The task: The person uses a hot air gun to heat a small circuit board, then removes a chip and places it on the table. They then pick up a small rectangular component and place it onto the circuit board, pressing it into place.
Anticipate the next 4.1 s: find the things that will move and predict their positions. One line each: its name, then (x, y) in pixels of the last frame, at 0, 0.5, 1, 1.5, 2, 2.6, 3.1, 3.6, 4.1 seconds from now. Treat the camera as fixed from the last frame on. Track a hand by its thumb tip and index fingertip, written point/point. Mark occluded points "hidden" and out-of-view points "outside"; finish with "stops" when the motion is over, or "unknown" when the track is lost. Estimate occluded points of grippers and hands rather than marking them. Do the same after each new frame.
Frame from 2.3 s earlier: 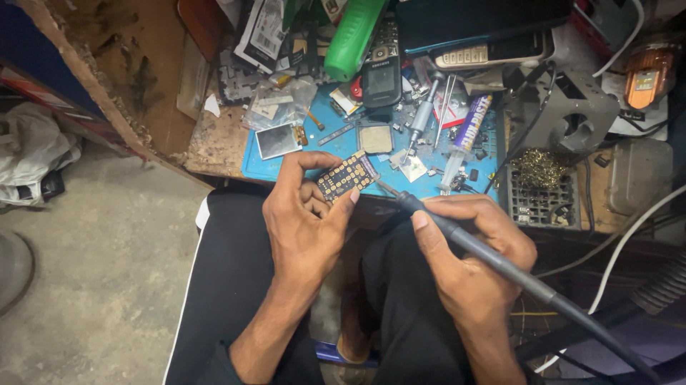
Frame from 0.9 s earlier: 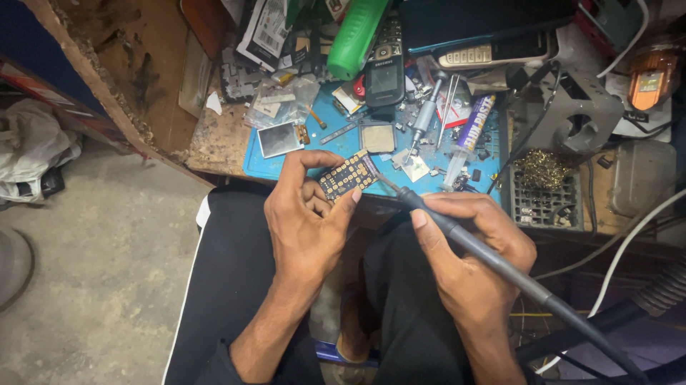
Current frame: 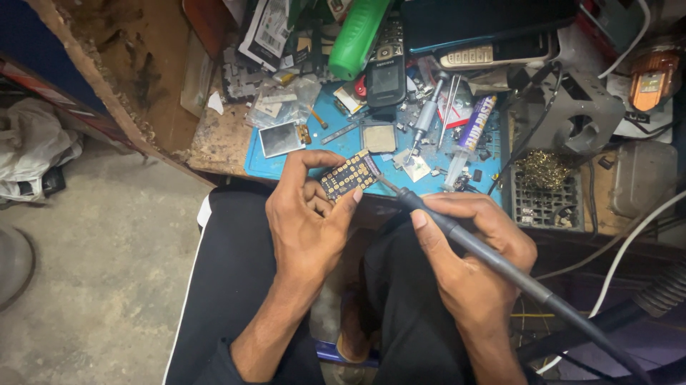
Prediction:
dark gray soldering iron: (488, 256) (488, 255) (487, 255) (492, 254) (485, 253) (479, 248) (473, 244) stops
right hand: (419, 215)/(431, 201) (420, 214)/(432, 201) (419, 215)/(432, 201) (425, 213)/(435, 199) (418, 212)/(429, 200) (413, 208)/(425, 196) (408, 205)/(419, 190) stops

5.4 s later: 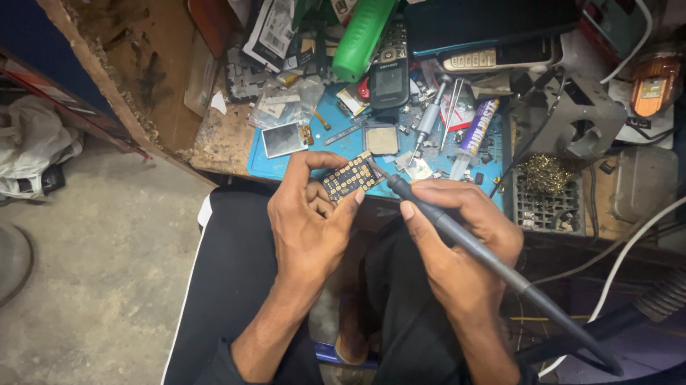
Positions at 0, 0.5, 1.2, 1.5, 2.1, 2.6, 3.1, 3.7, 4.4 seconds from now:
dark gray soldering iron: (473, 245) (477, 245) (476, 248) (477, 248) (480, 250) (480, 252) (481, 253) (483, 256) (485, 259)
right hand: (409, 205)/(421, 191) (413, 204)/(425, 190) (413, 207)/(422, 194) (413, 207)/(425, 195) (416, 210)/(427, 198) (415, 210)/(426, 199) (417, 212)/(427, 200) (419, 215)/(430, 203) (418, 218)/(429, 206)

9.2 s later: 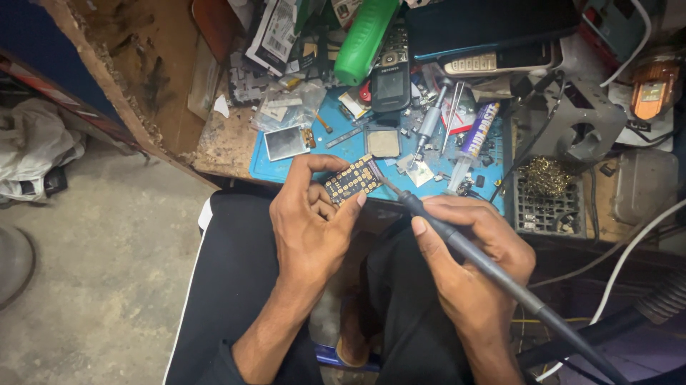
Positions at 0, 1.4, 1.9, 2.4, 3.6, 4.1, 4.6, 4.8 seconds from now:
dark gray soldering iron: (483, 261) (479, 246) (502, 276) (665, 277) (623, 314) (596, 310) (642, 309) (648, 303)
right hand: (420, 221)/(431, 207) (417, 207)/(429, 193) (460, 251)/(470, 227) (637, 234)/(651, 225) (592, 271)/(611, 265) (561, 268)/(577, 252) (621, 254)/(631, 255) (621, 251)/(642, 251)

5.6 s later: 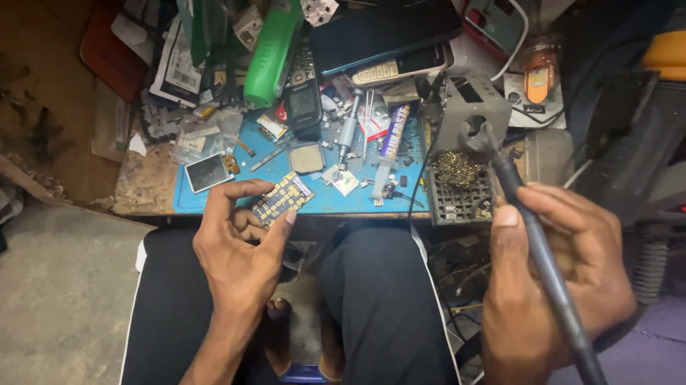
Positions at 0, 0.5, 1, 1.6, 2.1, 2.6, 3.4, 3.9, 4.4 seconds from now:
dark gray soldering iron: (541, 255) (524, 221) (512, 210) (512, 201) stops
small beige rectangular piece: (402, 92) (402, 92) (402, 92) (402, 92) (402, 92) (406, 89) (326, 201) (319, 210) (309, 208)
left hand: (289, 211)/(261, 190) (289, 212)/(260, 190) (287, 212)/(259, 190) (289, 212)/(263, 190) (289, 212)/(263, 190) (290, 212)/(265, 191) (292, 214)/(267, 193) (291, 211)/(271, 192) (287, 208)/(275, 199)
right hand: (504, 201)/(526, 190) (485, 167)/(513, 154) (465, 185)/(519, 162) (369, 236)/(367, 214) (355, 138)/(399, 83) (351, 124)/(397, 83) (334, 215)/(331, 203) (329, 228)/(325, 221) (325, 234)/(319, 224)

